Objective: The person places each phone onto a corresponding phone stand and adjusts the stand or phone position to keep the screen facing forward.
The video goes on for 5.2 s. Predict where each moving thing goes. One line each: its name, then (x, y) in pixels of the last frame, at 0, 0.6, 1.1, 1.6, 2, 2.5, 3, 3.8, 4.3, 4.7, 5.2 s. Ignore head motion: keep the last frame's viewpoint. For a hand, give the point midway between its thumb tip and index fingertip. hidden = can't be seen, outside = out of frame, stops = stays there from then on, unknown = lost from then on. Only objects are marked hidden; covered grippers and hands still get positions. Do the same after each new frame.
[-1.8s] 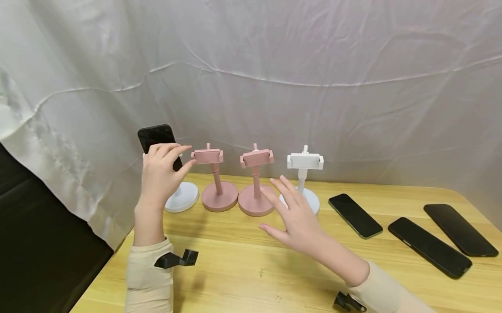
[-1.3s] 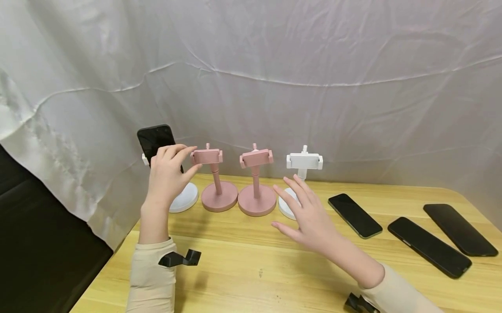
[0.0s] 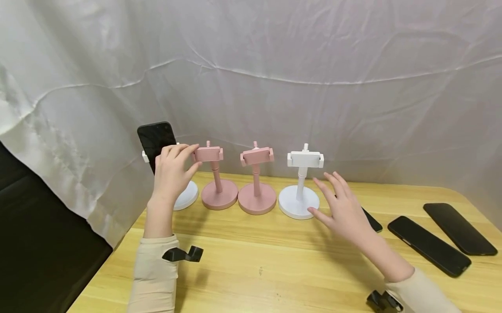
black phone with pale green edge: (362, 217) (362, 217) (362, 217) (362, 217) (362, 217) (362, 217) (355, 216) (355, 216) (356, 216) (356, 214) (352, 208)
right hand: (314, 195) (330, 191) (335, 186) (337, 184) (336, 186) (335, 193) (333, 197) (333, 197) (334, 197) (334, 196) (334, 186)

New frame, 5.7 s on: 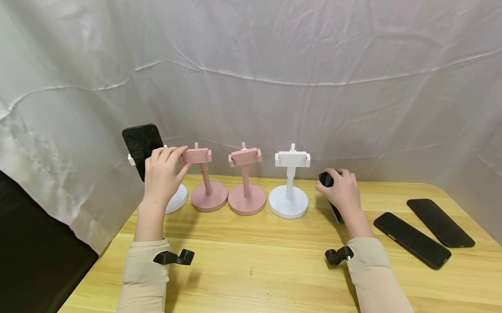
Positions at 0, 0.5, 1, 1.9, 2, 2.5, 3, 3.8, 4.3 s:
black phone with pale green edge: (336, 197) (337, 188) (339, 180) (342, 169) (342, 169) (342, 166) (336, 166) (321, 170) (309, 174)
right hand: (323, 177) (326, 167) (330, 159) (334, 147) (335, 146) (334, 144) (326, 145) (309, 152) (296, 157)

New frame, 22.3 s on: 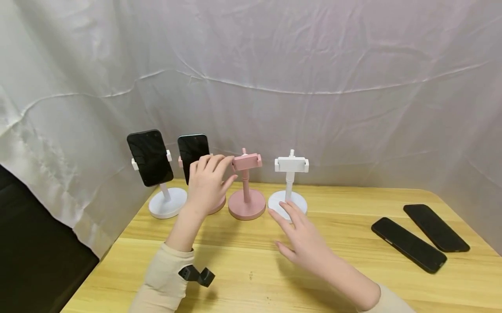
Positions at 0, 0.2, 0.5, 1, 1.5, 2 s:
right hand: (275, 227) (284, 228) (297, 227) (306, 220) (324, 214) (337, 214)

